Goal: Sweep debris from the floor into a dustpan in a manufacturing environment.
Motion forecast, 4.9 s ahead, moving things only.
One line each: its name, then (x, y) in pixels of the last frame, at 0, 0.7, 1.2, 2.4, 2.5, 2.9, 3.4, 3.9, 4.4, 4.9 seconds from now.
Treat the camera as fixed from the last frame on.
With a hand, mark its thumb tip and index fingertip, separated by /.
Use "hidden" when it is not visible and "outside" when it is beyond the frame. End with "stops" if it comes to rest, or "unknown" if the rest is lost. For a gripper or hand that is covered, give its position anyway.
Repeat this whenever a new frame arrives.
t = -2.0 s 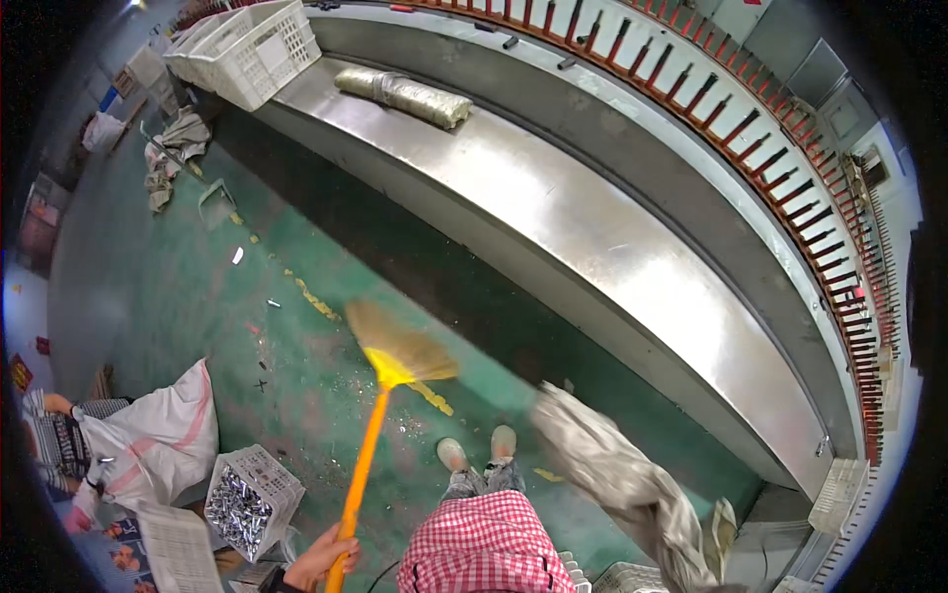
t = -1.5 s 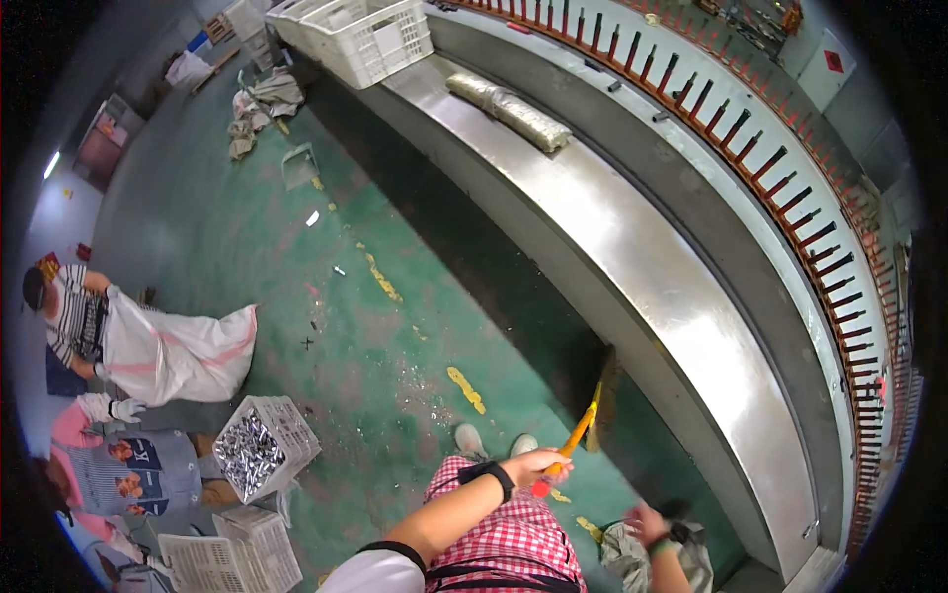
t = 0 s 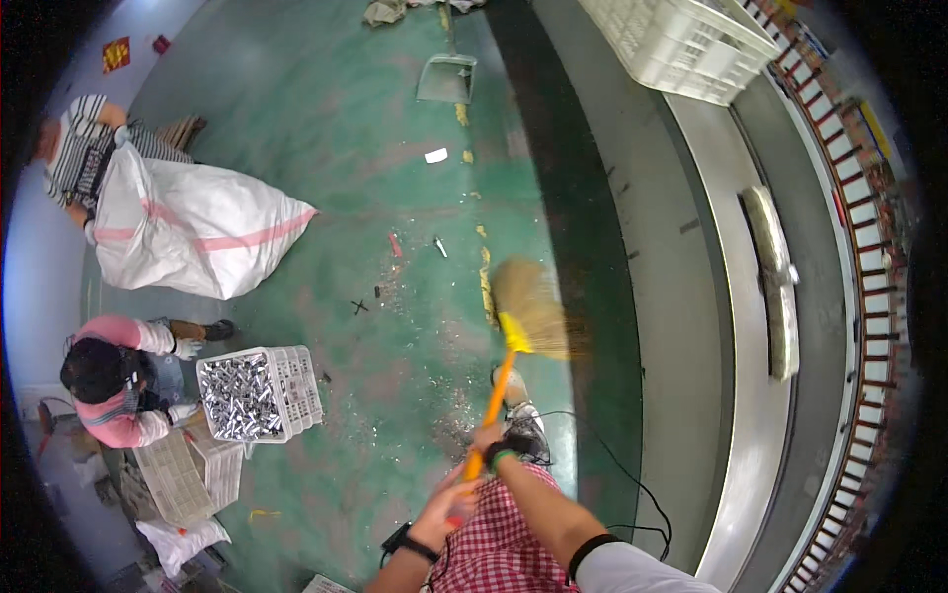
straw broom with orange handle: (507, 368) (532, 255) (429, 257) (514, 177) (523, 178) (545, 291) (508, 201) (517, 228) (550, 218) (513, 224)
small shiny metal tube: (440, 248) (440, 248) (440, 248) (342, 282) (341, 293) (360, 266) (379, 170) (375, 189) (380, 210) (380, 224)
small dark tube piece: (376, 292) (376, 292) (376, 292) (376, 292) (337, 266) (355, 234) (373, 111) (402, 101) (409, 117) (432, 175)
left hand: (435, 497)/(431, 479) (519, 357)/(519, 344) (454, 369)/(456, 358) (352, 298)/(345, 297) (348, 311)/(341, 309) (368, 285)/(366, 288) (389, 178)/(382, 181) (378, 202)/(370, 203) (382, 229)/(374, 231) (381, 242)/(372, 248)
right hand: (433, 442)/(436, 443) (526, 320)/(527, 323) (463, 325)/(469, 316) (537, 267)/(545, 255) (546, 270)/(554, 264) (583, 382)/(592, 381) (502, 291)/(508, 292) (495, 314)/(501, 321) (532, 316)/(535, 324) (505, 333)/(512, 336)

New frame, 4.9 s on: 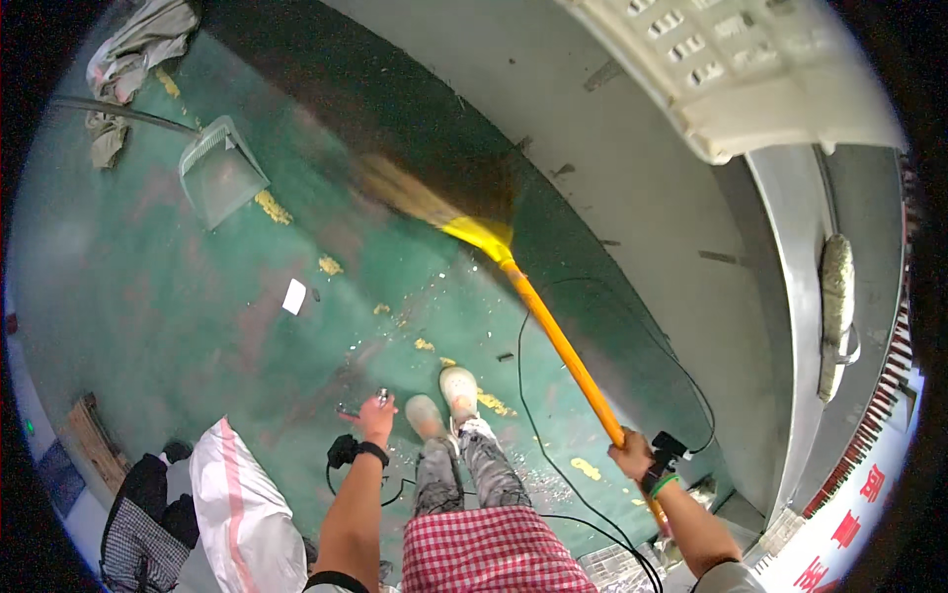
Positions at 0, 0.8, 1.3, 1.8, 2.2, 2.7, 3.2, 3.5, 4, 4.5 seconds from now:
straw broom with orange handle: (523, 288) (622, 466) (576, 517) (587, 513) (564, 471) (577, 516) (566, 578) (632, 504) (510, 536) (621, 558)
small shiny metal tube: (382, 397) (523, 458) (585, 446) (599, 431) (494, 446) (787, 423) (805, 375) (821, 387) (821, 387) hidden
small dark tube piece: (428, 412) (519, 456) (566, 442) (600, 431) (661, 434) (791, 426) hidden hidden hidden hidden
small dark tube piece: (505, 356) (505, 356) (505, 356) (577, 411) (387, 373) (730, 320) hidden hidden hidden hidden
left hand: (391, 399)/(386, 408) (514, 461)/(515, 452) (581, 439)/(593, 435) (597, 427)/(601, 424) (498, 453)/(500, 445) (786, 432)/(792, 422) (807, 377)/(812, 372) (806, 412)/(824, 398) (719, 478)/(712, 460) (724, 513)/(719, 505)
right hand: (611, 449)/(614, 442) (589, 566)/(593, 564) outside (546, 588)/(538, 591) (527, 587)/(525, 584) (542, 585)/(529, 589) outside (571, 571)/(549, 573) (475, 563)/(446, 561) outside/(570, 591)

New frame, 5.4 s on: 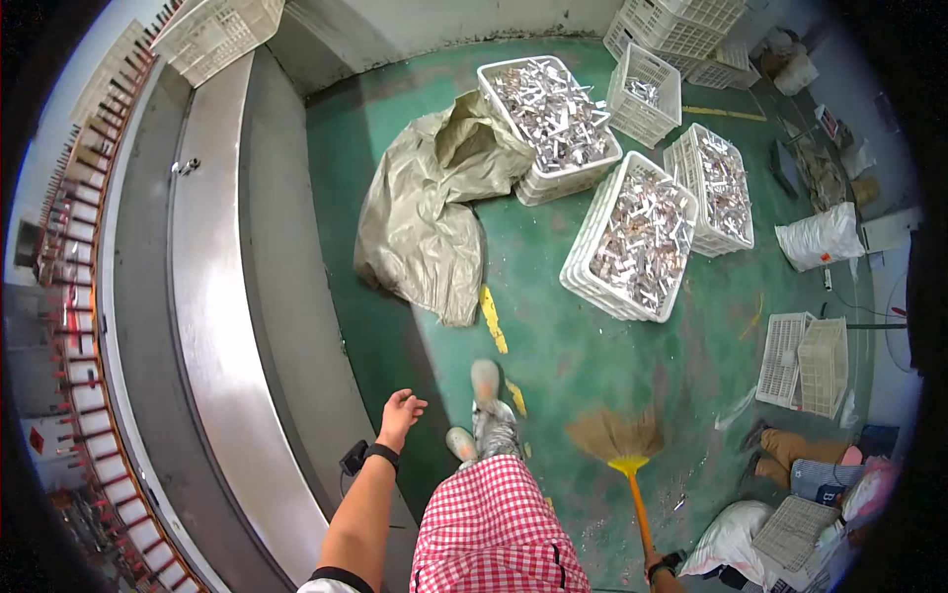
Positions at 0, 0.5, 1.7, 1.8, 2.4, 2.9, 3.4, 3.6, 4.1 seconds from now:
straw broom with orange handle: (635, 491) (631, 445) (409, 166) (422, 158) (511, 420) (471, 232) (495, 403) (502, 361) (537, 307)
grey-green woven sack: (427, 208) (427, 208) (332, 71) (351, 70) (331, 106) (345, 147) stops
left hand: (414, 398)/(413, 392) (434, 246)/(419, 254) (256, 43)/(259, 37) (258, 40)/(261, 34) (265, 77)/(265, 76) (315, 199)/(308, 201) (352, 306)/(348, 296) (354, 353)/(348, 344) (373, 379)/(374, 370)
right hand: (649, 551)/(648, 558) (621, 470)/(623, 478) (453, 249)/(462, 260) (442, 234)/(450, 245) (498, 515)/(495, 530) (467, 339)/(470, 358) (476, 503)/(475, 502) (505, 494)/(505, 494) (534, 395)/(534, 412)

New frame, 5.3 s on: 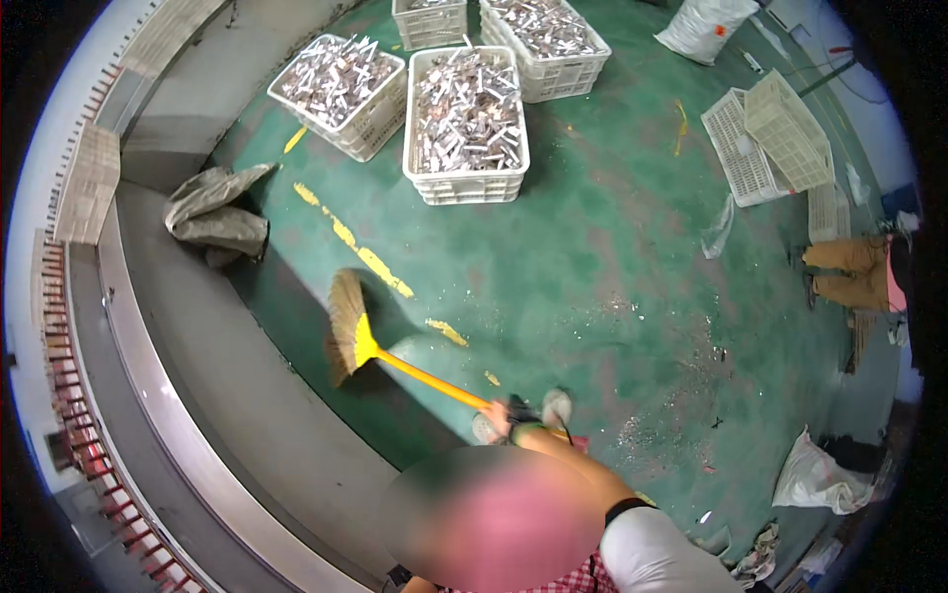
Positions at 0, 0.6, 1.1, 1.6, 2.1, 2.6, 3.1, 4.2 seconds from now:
straw broom with orange handle: (397, 363) (726, 424) (548, 446) (652, 424) (729, 418) (621, 210) (701, 213) (757, 281)
left hand: (458, 518)/(458, 513) (529, 551)/(527, 548) (544, 572)/(541, 569) (515, 577)/(515, 576) (527, 535)/(526, 532) (512, 426)/(507, 421) (540, 403)/(530, 407) (616, 55)/(614, 60)
right hand: (484, 410)/(495, 414) (761, 490)/(761, 496) (639, 500)/(645, 496) (708, 478)/(715, 477) (755, 509)/(755, 521) (702, 252)/(710, 259) (783, 285)/(788, 299) (789, 373)/(781, 386)

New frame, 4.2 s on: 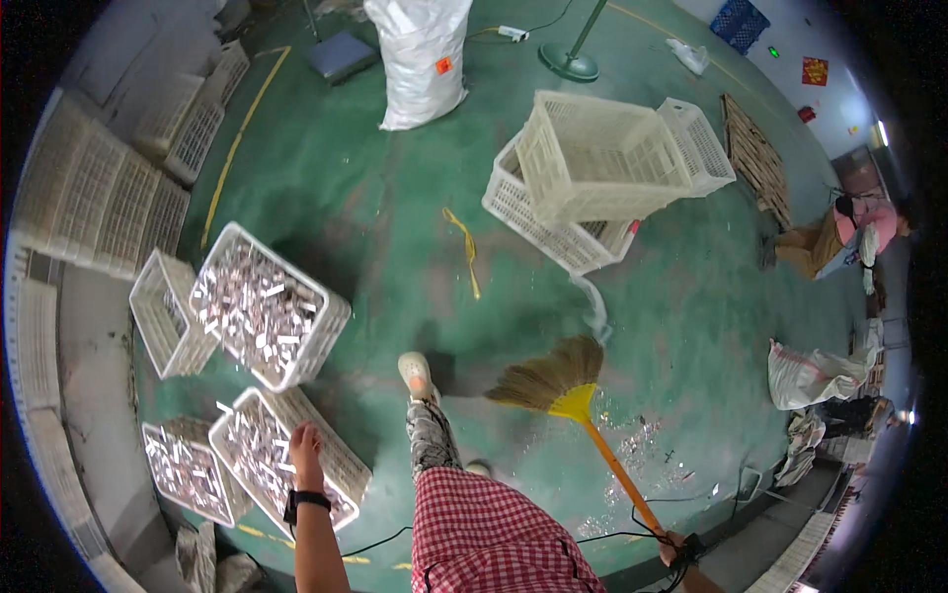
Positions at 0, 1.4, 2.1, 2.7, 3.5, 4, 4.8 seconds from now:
straw broom with orange handle: (597, 439) (554, 396) (334, 182) (192, 209) (418, 220) (360, 168) (495, 351)
yellow plastic strip: (468, 249) (448, 232) (375, 409) hidden hidden hidden (319, 439)
left hand: (308, 429)/(311, 427) (420, 244)/(418, 247) (368, 457)/(373, 459) (453, 427)/(467, 426) (367, 456)/(379, 458) (359, 476)/(370, 477) (300, 495)/(309, 495)
right hand: (651, 533)/(647, 543) (518, 360)/(520, 375) (433, 212)/(447, 230) (236, 195)/(251, 191) (507, 230)/(528, 232) (437, 199)/(464, 213) (561, 432)/(575, 442)

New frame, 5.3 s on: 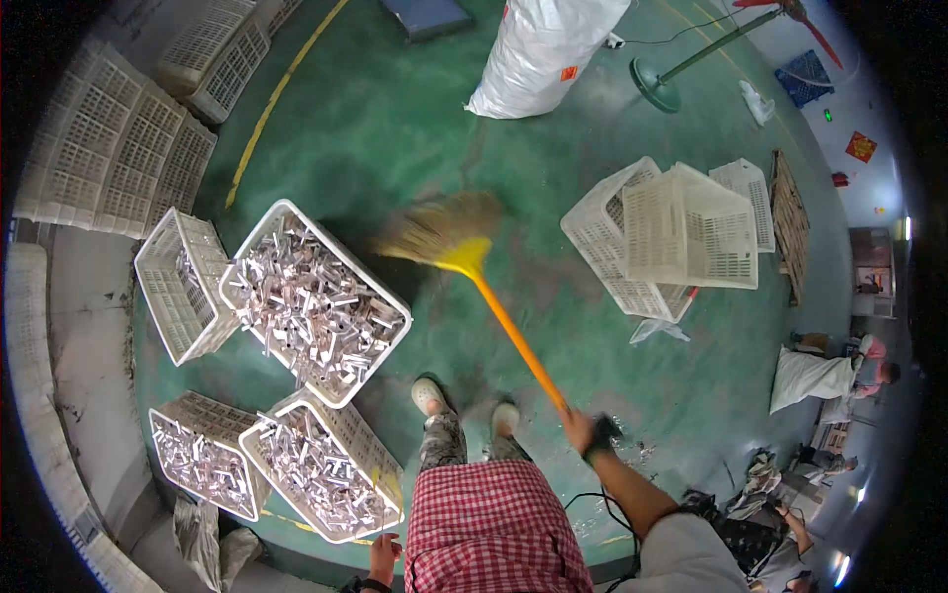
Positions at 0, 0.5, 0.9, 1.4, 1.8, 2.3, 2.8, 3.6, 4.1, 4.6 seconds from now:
straw broom with orange handle: (489, 296) (583, 402) (624, 486) (587, 354) (657, 425) (630, 497) (521, 516) (713, 460) (598, 522) (690, 415)
yellow plastic strip: (385, 486) (438, 492) (447, 484) (460, 473) (466, 428) (611, 401) (707, 371) (754, 346) (744, 373) (754, 367)
left hand: (387, 533)/(398, 537) (417, 550)/(425, 554) (431, 548)/(437, 549) (435, 511)/(439, 507) (441, 468)/(440, 468) (612, 363)/(600, 369) (725, 350)/(716, 350) (768, 327)/(763, 325) (765, 350)/(759, 350) (764, 355)/(757, 351)
right hand: (565, 412)/(570, 419) (610, 480)/(604, 482) (635, 557)/(635, 565) (620, 419)/(618, 424) (664, 490)/(664, 497) (570, 573)/(567, 578) (508, 510)/(505, 511) (705, 449)/(698, 452) (609, 497)/(608, 495) (675, 409)/(666, 410)

